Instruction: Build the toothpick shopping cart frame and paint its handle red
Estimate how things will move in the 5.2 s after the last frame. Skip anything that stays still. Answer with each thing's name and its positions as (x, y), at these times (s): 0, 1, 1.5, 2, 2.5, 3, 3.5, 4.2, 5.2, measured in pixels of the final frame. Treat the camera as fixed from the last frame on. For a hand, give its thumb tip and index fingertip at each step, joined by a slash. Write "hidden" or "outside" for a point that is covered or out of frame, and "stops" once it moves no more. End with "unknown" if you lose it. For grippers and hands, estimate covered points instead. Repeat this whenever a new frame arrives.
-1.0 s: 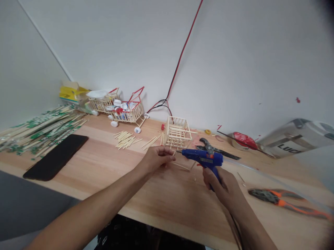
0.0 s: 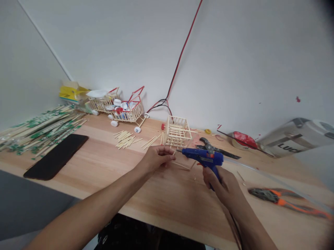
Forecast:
blue hot glue gun: (206, 158) (204, 158) (205, 158) (205, 158) (240, 154) (226, 171) stops
right hand: (204, 168)/(209, 183) (204, 168)/(208, 182) (204, 168)/(208, 182) (204, 167)/(208, 181) (238, 165)/(230, 175) (226, 181)/(229, 196) (228, 183)/(231, 200) stops

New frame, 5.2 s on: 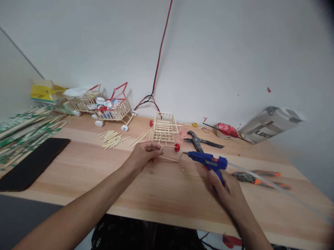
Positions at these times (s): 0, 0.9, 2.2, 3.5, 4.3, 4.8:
blue hot glue gun: (211, 162) (210, 161) (212, 162) (211, 162) (234, 158) (229, 153)
U-shaped wooden stick handle: (169, 159) (169, 159) (168, 159) (168, 159) (165, 172) (165, 172)
left hand: (165, 153)/(161, 150) (165, 153)/(161, 150) (164, 154)/(162, 151) (165, 153)/(162, 151) (161, 156)/(160, 154) (269, 197)/(257, 212)
right hand: (209, 171)/(213, 186) (209, 172)/(213, 185) (212, 173)/(214, 186) (211, 173)/(212, 184) (228, 165)/(231, 157) (233, 169)/(228, 155)

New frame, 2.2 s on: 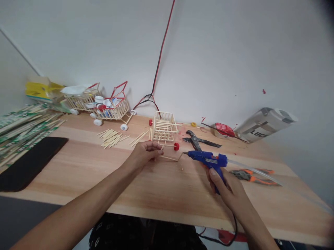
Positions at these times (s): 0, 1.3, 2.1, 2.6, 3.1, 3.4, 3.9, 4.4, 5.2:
blue hot glue gun: (211, 160) (209, 161) (231, 156) (227, 152) (238, 150) (229, 146) (216, 152) (209, 158) (228, 152)
U-shaped wooden stick handle: (169, 158) (169, 157) (167, 170) (167, 170) (167, 170) (158, 161) (170, 162) (184, 167) (193, 160)
left hand: (164, 152)/(162, 150) (165, 152)/(162, 150) (161, 155)/(161, 152) (265, 192)/(254, 206) (204, 178)/(198, 181) (176, 168)/(173, 170) (174, 156)/(172, 162) (186, 164)/(183, 165) (184, 158)/(175, 156)
right hand: (211, 170)/(212, 184) (210, 171)/(210, 182) (226, 163)/(228, 155) (230, 167)/(226, 153) (227, 158)/(223, 152) (220, 153)/(216, 151) (204, 158)/(199, 160) (192, 167)/(188, 164) (205, 160)/(204, 156)

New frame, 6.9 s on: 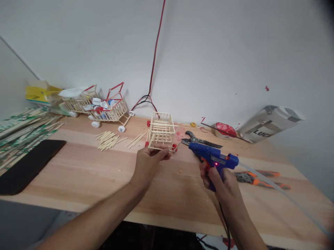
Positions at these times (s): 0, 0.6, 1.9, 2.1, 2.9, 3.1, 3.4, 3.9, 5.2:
blue hot glue gun: (215, 157) (214, 157) (214, 158) (214, 158) (216, 154) (205, 154) (201, 154) stops
U-shaped wooden stick handle: (162, 149) (162, 149) (162, 149) (162, 149) (169, 158) (167, 158) (164, 159) stops
left hand: (169, 150)/(167, 149) (169, 150)/(168, 149) (169, 149)/(166, 149) (170, 149)/(167, 149) (177, 158)/(175, 158) stops
right hand: (208, 167)/(202, 170) (207, 167)/(203, 173) (207, 167)/(205, 177) (205, 167)/(206, 177) (207, 164)/(202, 173) (198, 165)/(196, 178) (194, 166)/(195, 182) (192, 164)/(198, 185) (192, 165)/(199, 187)

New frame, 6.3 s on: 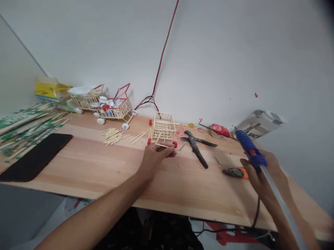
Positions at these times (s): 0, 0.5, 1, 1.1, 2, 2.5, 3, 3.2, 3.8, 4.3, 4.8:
blue hot glue gun: (252, 150) (257, 169) (257, 175) (258, 176) (257, 175) stops
U-shaped wooden stick handle: (168, 147) (167, 146) (168, 147) (168, 147) (167, 144) (168, 138) (166, 136) (171, 130) (171, 117) stops
left hand: (176, 147)/(173, 148) (176, 148)/(173, 147) (176, 147)/(173, 147) (176, 147)/(173, 147) (176, 144)/(173, 145) (177, 138)/(174, 138) (175, 135)/(174, 137) (178, 134)/(178, 132) (159, 113)/(165, 109) (160, 115)/(161, 118) (157, 117)/(160, 119)
right hand: (243, 161)/(247, 151) (257, 178)/(257, 169) (257, 182)/(256, 171) (257, 182)/(257, 171) (267, 184)/(268, 171) (212, 144)/(208, 139) (180, 139)/(173, 133) (185, 132)/(177, 125) (186, 121)/(181, 116) (183, 119)/(180, 117) (183, 120)/(181, 119)

